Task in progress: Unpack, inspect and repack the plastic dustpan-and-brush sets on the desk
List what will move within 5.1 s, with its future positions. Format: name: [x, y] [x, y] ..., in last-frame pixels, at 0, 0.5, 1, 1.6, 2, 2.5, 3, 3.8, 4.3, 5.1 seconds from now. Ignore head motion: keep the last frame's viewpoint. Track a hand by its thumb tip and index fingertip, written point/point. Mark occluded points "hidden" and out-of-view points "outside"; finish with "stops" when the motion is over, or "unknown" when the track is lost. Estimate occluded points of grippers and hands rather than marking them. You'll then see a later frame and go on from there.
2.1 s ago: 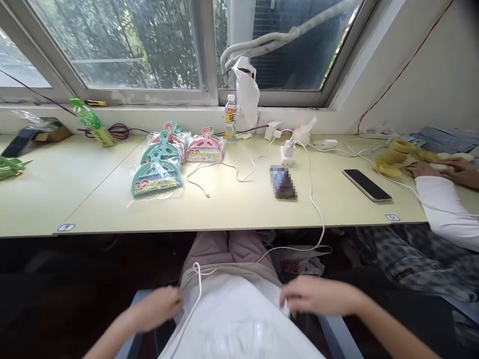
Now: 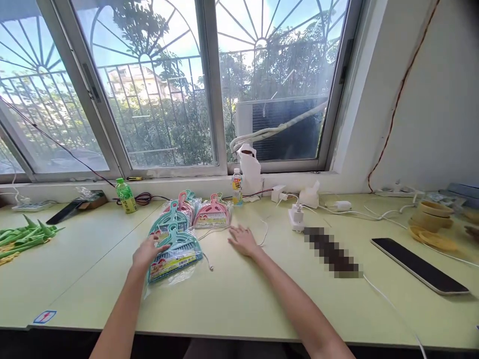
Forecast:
teal plastic dustpan: [175, 253] [176, 264] [189, 247] [221, 229] [217, 225] [220, 225] [216, 222] [225, 227] [238, 222] [238, 222]
teal hand brush: [174, 247] [175, 257] [187, 240] [219, 224] [215, 222] [217, 221] [215, 220] [224, 225] [237, 220] [236, 220]
clear plastic bag: [174, 259] [176, 270] [189, 253] [222, 234] [217, 231] [221, 229] [217, 226] [222, 227] [181, 214] [171, 218]
colorful paper label card: [174, 263] [178, 272] [192, 256] [223, 240] [222, 236] [229, 234] [253, 226] [266, 227] stops
thin white charging cable: [238, 231] [272, 223] [273, 222] [276, 219] stops
left hand: [169, 244]/[158, 240] [170, 256]/[158, 254] [180, 234]/[169, 235] [209, 224]/[207, 220] [203, 223]/[204, 221] [202, 222]/[202, 215] [201, 221]/[201, 217] [204, 220]/[207, 218] [166, 221]/[170, 217] [170, 217]/[168, 212]
right hand: [228, 238]/[229, 229] [271, 224]/[276, 217] [266, 226]/[276, 221] [238, 231]/[239, 224] [234, 234]/[233, 244] [238, 229]/[241, 235] [263, 221]/[270, 215] [233, 230]/[238, 229] [250, 226]/[254, 222] [249, 227]/[254, 222]

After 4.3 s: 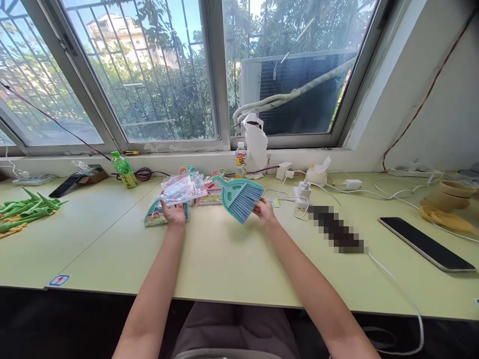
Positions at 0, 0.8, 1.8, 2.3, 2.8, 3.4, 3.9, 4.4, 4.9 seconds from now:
teal plastic dustpan: [241, 197] [241, 197] [237, 200] [230, 205] [226, 202] [246, 217] [222, 203] [226, 216] [230, 229]
teal hand brush: [239, 195] [238, 195] [235, 198] [229, 203] [225, 199] [244, 210] [280, 188] [271, 221] [269, 223]
clear plastic bag: [182, 188] [172, 192] [158, 221] [148, 224] stops
left hand: [167, 195]/[170, 191] [170, 191]/[168, 186] [190, 204]/[178, 199] [214, 196]/[226, 201] [215, 200]/[217, 206] [234, 208]/[232, 200] [212, 197]/[210, 190] unknown
right hand: [254, 201]/[257, 197] [252, 202]/[257, 198] [250, 206]/[254, 199] [243, 205]/[249, 201] [235, 201]/[233, 193] [239, 209]/[240, 207] [274, 179]/[275, 184] [265, 211]/[271, 209] [263, 216]/[267, 215]

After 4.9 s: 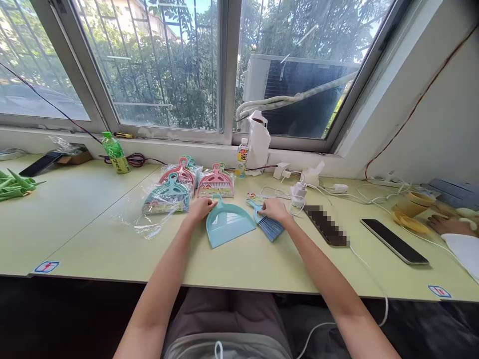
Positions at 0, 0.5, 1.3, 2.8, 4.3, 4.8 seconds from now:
teal plastic dustpan: [228, 222] [254, 229] [255, 226] [225, 194] [235, 199] [235, 198]
teal hand brush: [266, 218] [252, 226] [255, 225] [224, 192] [233, 195] [233, 194]
colorful paper label card: [253, 197] [253, 197] [253, 197] [250, 211] [248, 208] [253, 209]
left hand: [218, 201]/[208, 211] [227, 208]/[224, 216] [230, 215]/[240, 213] [225, 199]/[219, 194] [236, 206]/[231, 197] [237, 210]/[230, 197]
right hand: [261, 212]/[264, 211] [244, 215]/[250, 214] [243, 218]/[246, 216] [256, 207]/[253, 205] [246, 200]/[244, 195] [245, 201]/[243, 197]

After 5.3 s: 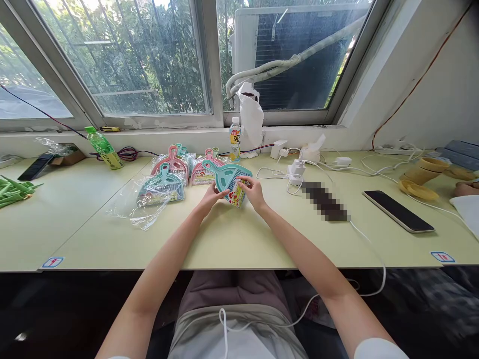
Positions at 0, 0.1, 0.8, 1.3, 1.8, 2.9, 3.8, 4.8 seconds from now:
clear plastic bag: [139, 207] [139, 207] [139, 207] [139, 207] [139, 207] [139, 207] [139, 207] [149, 195]
left hand: [231, 191]/[226, 181] [232, 193]/[227, 181] [234, 199]/[228, 181] [234, 198]/[227, 182] [230, 192]/[222, 182] [229, 193]/[222, 180] [226, 191]/[223, 183] [171, 191]/[162, 179]
right hand: [237, 181]/[236, 178] [239, 181]/[237, 178] [247, 179]/[247, 176] [247, 178]/[246, 176] [291, 183]/[292, 175] [310, 199]/[322, 190] [235, 191]/[242, 186] [239, 192]/[245, 187]

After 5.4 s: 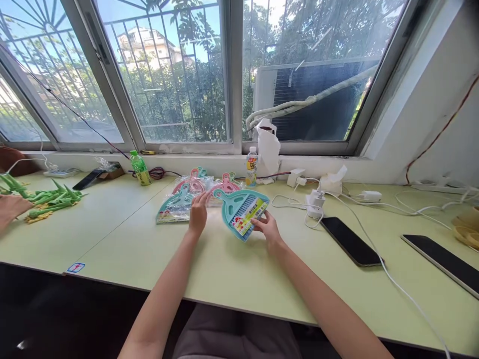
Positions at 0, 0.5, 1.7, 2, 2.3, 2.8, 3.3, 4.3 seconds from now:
teal plastic dustpan: [243, 212] [242, 213] [246, 208] [249, 205] [252, 207] [251, 206] [251, 206] [248, 210]
teal hand brush: [239, 207] [239, 208] [243, 203] [246, 200] [248, 201] [248, 201] [248, 200] [245, 204]
clear plastic bag: [196, 200] [210, 194] [223, 192] [228, 188] [230, 190] [231, 196] [237, 195] [239, 203]
left hand: [203, 204]/[211, 192] [217, 202]/[213, 189] [230, 204]/[235, 201] [229, 202]/[242, 208] [228, 204]/[230, 198] [239, 213]/[244, 214] [235, 207]/[239, 207] [245, 219]/[245, 211]
right hand: [249, 219]/[256, 212] [248, 220]/[255, 212] [252, 216]/[259, 209] [255, 214]/[262, 207] [255, 214]/[264, 206] [255, 214]/[263, 207] stops

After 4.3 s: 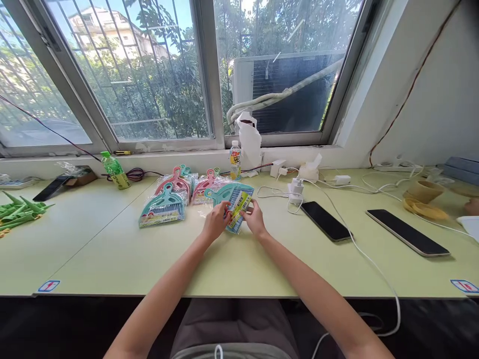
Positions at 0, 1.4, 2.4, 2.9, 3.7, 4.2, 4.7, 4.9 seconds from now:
teal hand brush: [231, 198] [232, 200] [225, 207] [229, 206] [236, 196] [238, 194] [233, 200] [227, 199]
clear plastic bag: [225, 198] [226, 201] [220, 210] [225, 209] [236, 200] [239, 198] [235, 205] [229, 203]
left hand: [231, 213]/[231, 206] [230, 214]/[235, 211] [233, 213]/[233, 201] [236, 214]/[235, 198] [241, 212]/[249, 213] [236, 212]/[240, 208] [225, 212]/[228, 206] [219, 210]/[221, 203]
right hand: [239, 210]/[246, 199] [241, 211]/[246, 200] [235, 214]/[242, 200] [238, 211]/[247, 199] [246, 206]/[266, 196] [246, 205]/[264, 193] [251, 198]/[256, 189] [259, 201]/[253, 190]

